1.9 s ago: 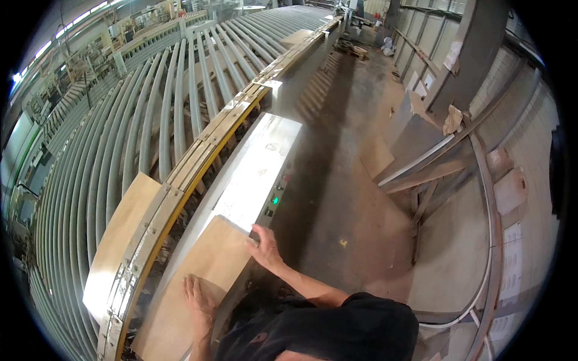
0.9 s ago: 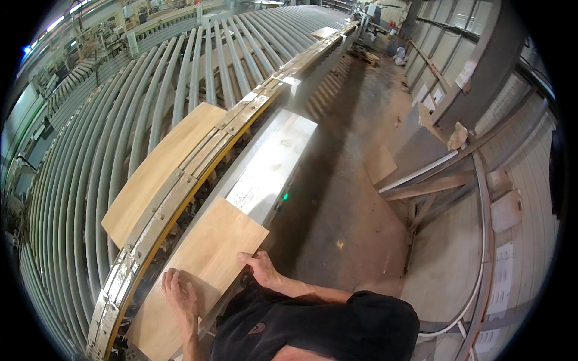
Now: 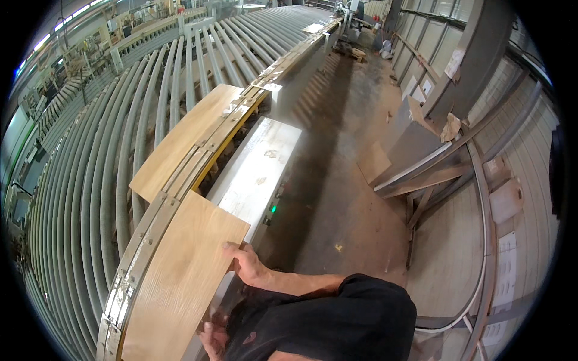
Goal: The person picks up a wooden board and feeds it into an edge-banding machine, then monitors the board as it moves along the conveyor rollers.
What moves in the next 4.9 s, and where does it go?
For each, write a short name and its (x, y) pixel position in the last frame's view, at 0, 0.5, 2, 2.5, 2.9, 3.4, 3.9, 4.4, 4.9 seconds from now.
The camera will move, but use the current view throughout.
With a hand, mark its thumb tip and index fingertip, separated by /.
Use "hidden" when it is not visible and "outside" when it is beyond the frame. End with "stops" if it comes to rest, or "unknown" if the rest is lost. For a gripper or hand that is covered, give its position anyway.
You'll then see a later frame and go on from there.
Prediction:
light wooden board: (176, 275) (176, 261) (160, 260) (123, 273) (97, 224) (66, 283) (77, 345) (190, 111) (190, 111)
left hand: (207, 323)/(200, 307) (180, 304)/(175, 291) (181, 289)/(156, 274) (140, 305)/(136, 291) (167, 329)/(156, 320) (161, 344)/(153, 339) (174, 350)/(169, 347) (149, 334)/(143, 326) (171, 293)/(165, 282)
right hand: (225, 246)/(218, 244) (276, 222)/(257, 226) (262, 231)/(251, 234) (214, 257)/(204, 246) (134, 212)/(135, 208) (80, 259)/(80, 256) (75, 314)/(80, 312) (124, 311)/(129, 305) (178, 295)/(178, 294)

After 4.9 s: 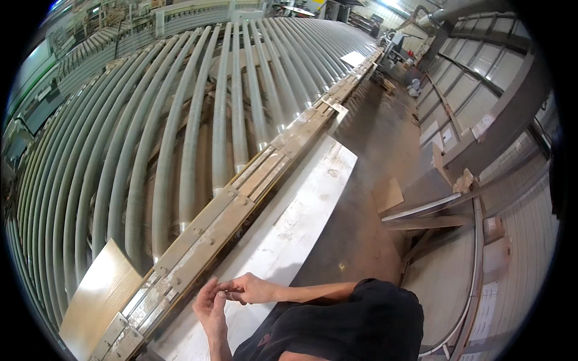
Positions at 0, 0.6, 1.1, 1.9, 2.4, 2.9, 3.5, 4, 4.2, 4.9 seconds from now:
left hand: (222, 293)/(215, 280) (220, 291)/(210, 274) (302, 269)/(291, 257) (376, 222)/(371, 218) (359, 230)/(351, 229) (339, 232)/(335, 226) (335, 230)/(331, 224) (335, 228)/(330, 223) (343, 220)/(337, 215) (398, 153)/(395, 152)
right hand: (226, 296)/(222, 294) (244, 297)/(246, 297) (317, 280)/(314, 277) (353, 212)/(347, 215) (322, 217)/(317, 222) (319, 246)/(319, 244) (320, 240)/(310, 241) (323, 234)/(317, 235) (322, 237)/(316, 239) (427, 124)/(424, 123)

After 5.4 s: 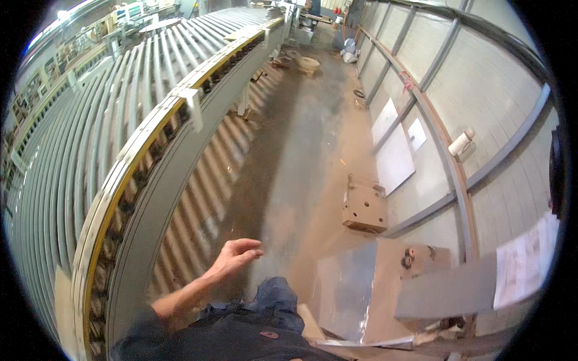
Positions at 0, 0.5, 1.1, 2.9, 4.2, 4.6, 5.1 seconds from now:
left hand: (257, 252)/(260, 245) (268, 169)/(265, 170) (315, 95)/(313, 98) (356, 17)/(355, 14) (338, 19)/(338, 19) (334, 19)/(334, 19) (330, 19)/(330, 19)
right hand: (303, 321)/(304, 320) (345, 208)/(343, 207) (349, 153)/(347, 154) (360, 67)/(360, 68) (339, 41)/(338, 42) (332, 32)/(332, 33) (335, 30)/(335, 31)

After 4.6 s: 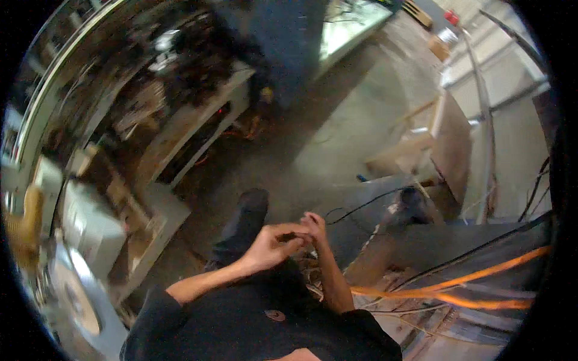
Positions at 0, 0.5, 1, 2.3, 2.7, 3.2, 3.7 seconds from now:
left hand: (304, 243)/(312, 231) (369, 100)/(368, 101) (419, 74)/(418, 76) (429, 30)/(428, 31) (436, 22)/(435, 23) (428, 15)/(427, 15) (425, 4)/(424, 5)
right hand: (308, 219)/(306, 217) (367, 171)/(365, 171) (417, 121)/(414, 123) (444, 58)/(443, 58) (436, 59)/(436, 60) (436, 36)/(436, 37) (433, 33)/(432, 34)

